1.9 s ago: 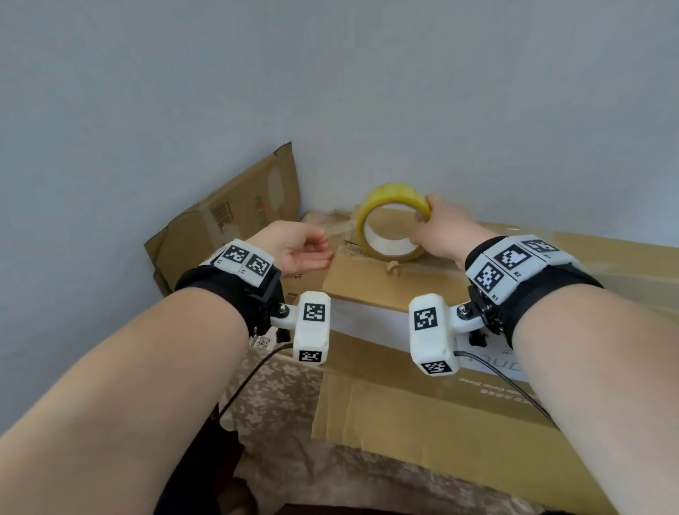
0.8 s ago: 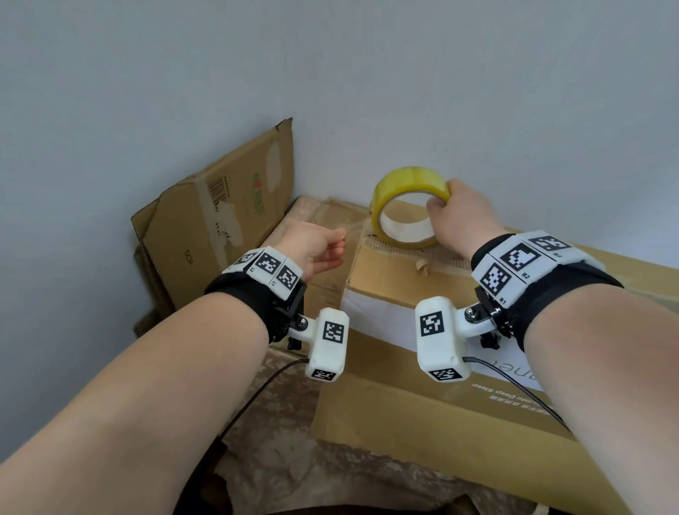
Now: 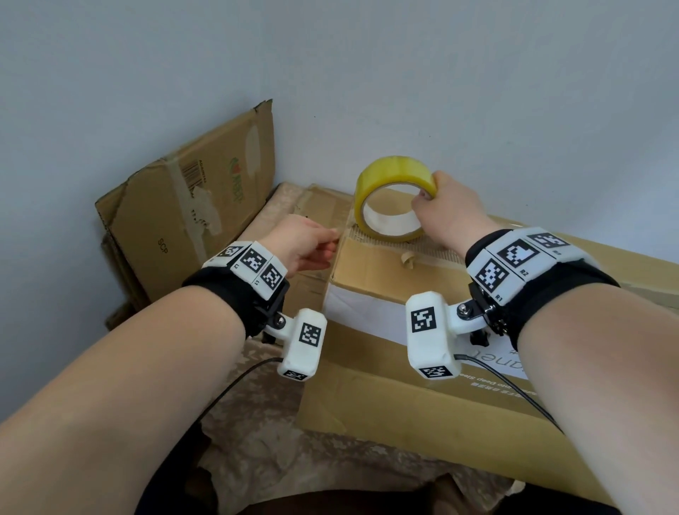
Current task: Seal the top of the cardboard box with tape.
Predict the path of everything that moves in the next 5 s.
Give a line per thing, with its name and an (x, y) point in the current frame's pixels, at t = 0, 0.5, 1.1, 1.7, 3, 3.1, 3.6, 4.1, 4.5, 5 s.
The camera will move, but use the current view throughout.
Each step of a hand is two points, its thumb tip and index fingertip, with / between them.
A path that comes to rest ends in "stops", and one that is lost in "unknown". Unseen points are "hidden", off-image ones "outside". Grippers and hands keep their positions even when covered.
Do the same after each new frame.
yellowish roll of packing tape: (395, 199) (394, 198) (396, 200) (396, 201) (395, 193) (394, 195) (412, 202) stops
small teal box cutter: hidden hidden hidden hidden (359, 137) (405, 138) (446, 156) (449, 157) (461, 170) (468, 188)
left hand: (340, 233)/(338, 241) (340, 180)/(360, 205) (350, 212)/(379, 256) (259, 261)/(255, 263) (350, 167)/(371, 137) (389, 170)/(417, 135) (428, 199)/(459, 157) (434, 196)/(458, 151) (429, 208)/(440, 141) (427, 206)/(437, 146)
right hand: (421, 194)/(419, 196) (421, 196)/(419, 197) (424, 204)/(421, 203) (424, 205)/(423, 203) (404, 206)/(416, 206) (405, 214)/(413, 197) (446, 163)/(435, 151) (446, 161)/(442, 157) (461, 168)/(448, 171) (463, 186)/(478, 172)

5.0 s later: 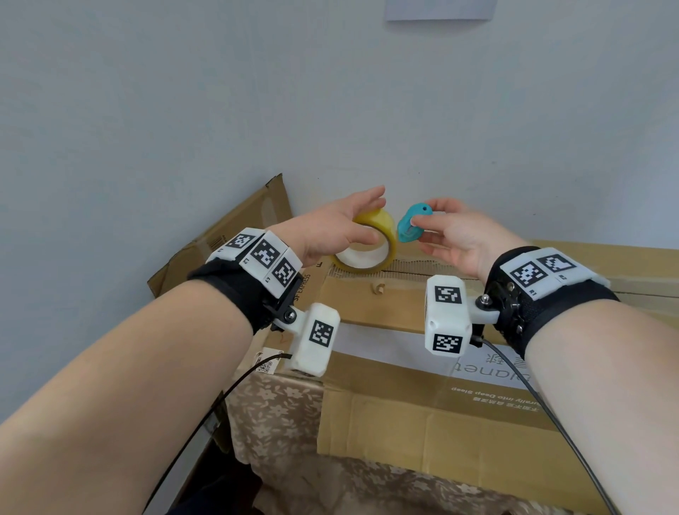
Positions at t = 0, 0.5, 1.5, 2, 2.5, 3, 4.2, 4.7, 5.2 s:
yellowish roll of packing tape: (366, 241) (365, 240) (361, 237) (370, 242) (429, 250) (429, 249) (455, 253) (447, 246) (447, 246)
small teal box cutter: (414, 222) (433, 229) (400, 230) (406, 231) (456, 225) (463, 238) (500, 296) (520, 297) (540, 298)
left hand: (375, 243)/(380, 194) (368, 246)/(378, 194) (363, 315)/(322, 293) (378, 313)/(368, 288) (379, 319)/(362, 277) (370, 315)/(358, 243) (363, 315)/(370, 241) stops
right hand: (410, 221)/(419, 207) (415, 232)/(421, 211) (367, 237)/(381, 236) (385, 246)/(400, 245) (448, 246)/(446, 233) (442, 266)/(445, 255) (460, 266)/(461, 256) (474, 273)/(491, 253) (497, 269)/(503, 257)

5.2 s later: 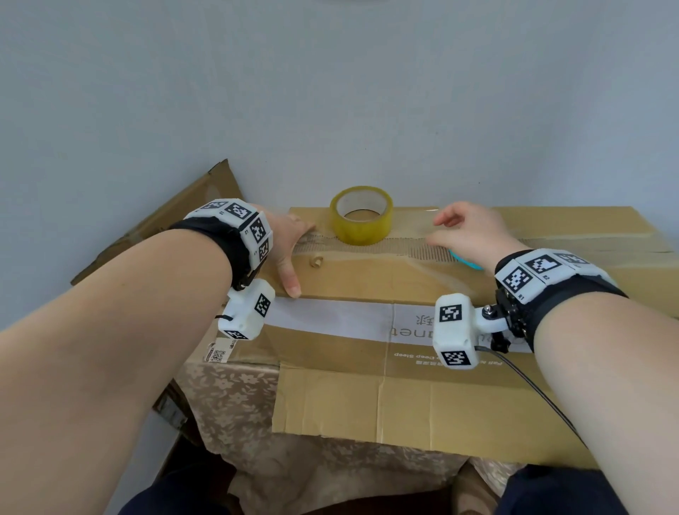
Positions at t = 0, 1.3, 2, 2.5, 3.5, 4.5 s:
yellowish roll of packing tape: (361, 214) (353, 211) (369, 213) (373, 218) (354, 223) (392, 220)
small teal box cutter: (466, 260) hidden (402, 193) hidden hidden (422, 206)
left hand: (296, 296)/(309, 222) (297, 296)/(308, 228) (313, 270)/(310, 228) (314, 273)/(310, 228) (317, 263)/(290, 229) (373, 302)/(358, 235)
right hand: (426, 236)/(431, 224) (375, 214)/(390, 222) (393, 212)/(387, 199) (397, 201)/(375, 194) (376, 196)/(360, 197) (410, 229)/(410, 217)

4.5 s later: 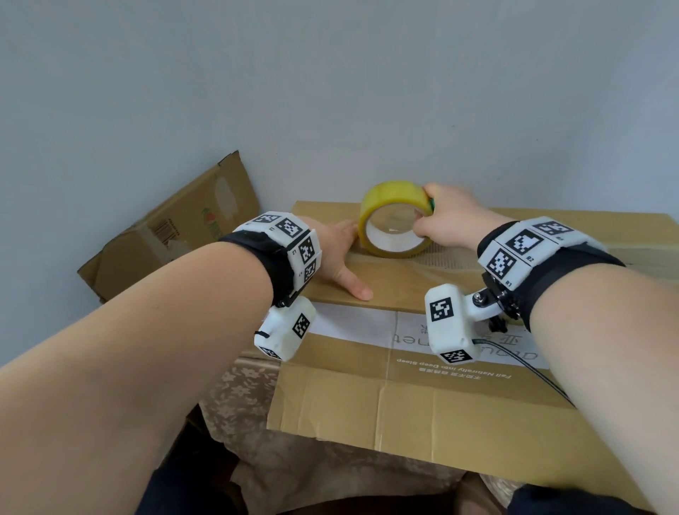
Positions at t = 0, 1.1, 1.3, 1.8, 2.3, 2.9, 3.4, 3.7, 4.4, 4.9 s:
yellowish roll of packing tape: (395, 219) (439, 228) (439, 226) (472, 229) (500, 234) (477, 247) (463, 248) (455, 248) (484, 235) (475, 237)
small teal box cutter: (432, 204) hidden hidden (506, 192) (507, 181) hidden hidden hidden (466, 172) hidden
left hand: (373, 304)/(364, 232) (394, 314)/(407, 228) (399, 314)/(412, 231) (399, 312)/(406, 216) (394, 311)/(403, 216) (394, 310)/(401, 219) (394, 310)/(404, 222) (394, 310)/(403, 226) (393, 309)/(403, 225) (414, 315)/(417, 233)
right hand: (418, 228)/(418, 216) (465, 223)/(468, 218) (467, 223)/(472, 217) (485, 218)/(482, 197) (471, 197)/(480, 197) (454, 226)/(462, 221) (451, 217)/(459, 223) (426, 244)/(425, 222) (471, 194)/(462, 190) (447, 204)/(472, 202)

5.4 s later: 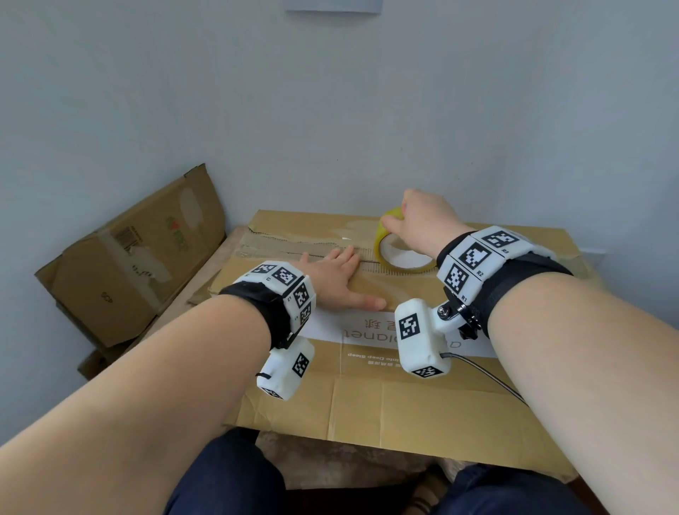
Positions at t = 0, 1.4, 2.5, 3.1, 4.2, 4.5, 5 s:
yellowish roll of packing tape: (406, 243) (422, 236) (397, 231) (397, 231) (362, 237) (408, 243) (404, 245)
large cardboard box with white stripe: (390, 316) (390, 316) (382, 311) (341, 317) stops
left hand: (382, 303)/(359, 252) (389, 294)/(354, 247) (403, 307)/(358, 245) (344, 303)/(313, 252) (343, 315)/(331, 247) (341, 311)/(332, 238) (349, 309)/(357, 237)
right hand: (390, 215)/(406, 216) (409, 210)/(443, 211) (506, 272)/(555, 274) (430, 236)/(463, 259) (365, 198)/(367, 217) (401, 205)/(415, 232) (414, 207)/(409, 230)

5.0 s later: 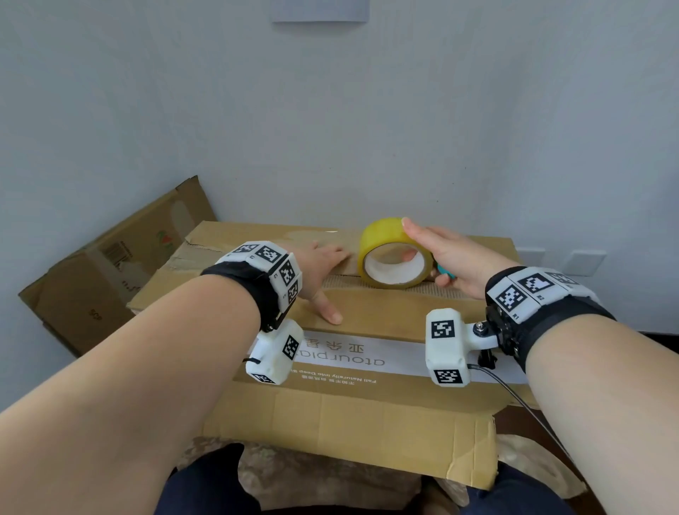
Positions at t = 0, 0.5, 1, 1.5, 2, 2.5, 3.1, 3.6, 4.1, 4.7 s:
yellowish roll of packing tape: (395, 254) (394, 254) (417, 258) (399, 259) (402, 256) (401, 255) (386, 261) (383, 263) stops
left hand: (339, 322)/(347, 247) (348, 311)/(353, 249) (349, 312)/(352, 245) (349, 311)/(354, 248) (349, 328)/(357, 247) (349, 331)/(358, 251) (358, 304)/(347, 266) (291, 282)/(266, 256) (247, 266)/(194, 251) (317, 290)/(273, 255)
right hand: (402, 215)/(399, 239) (400, 217)/(399, 239) (385, 232)/(424, 248) (372, 233)/(405, 235) (373, 221)/(394, 216) (376, 217)/(384, 219) (367, 218)/(370, 223) (374, 216)/(377, 228) stops

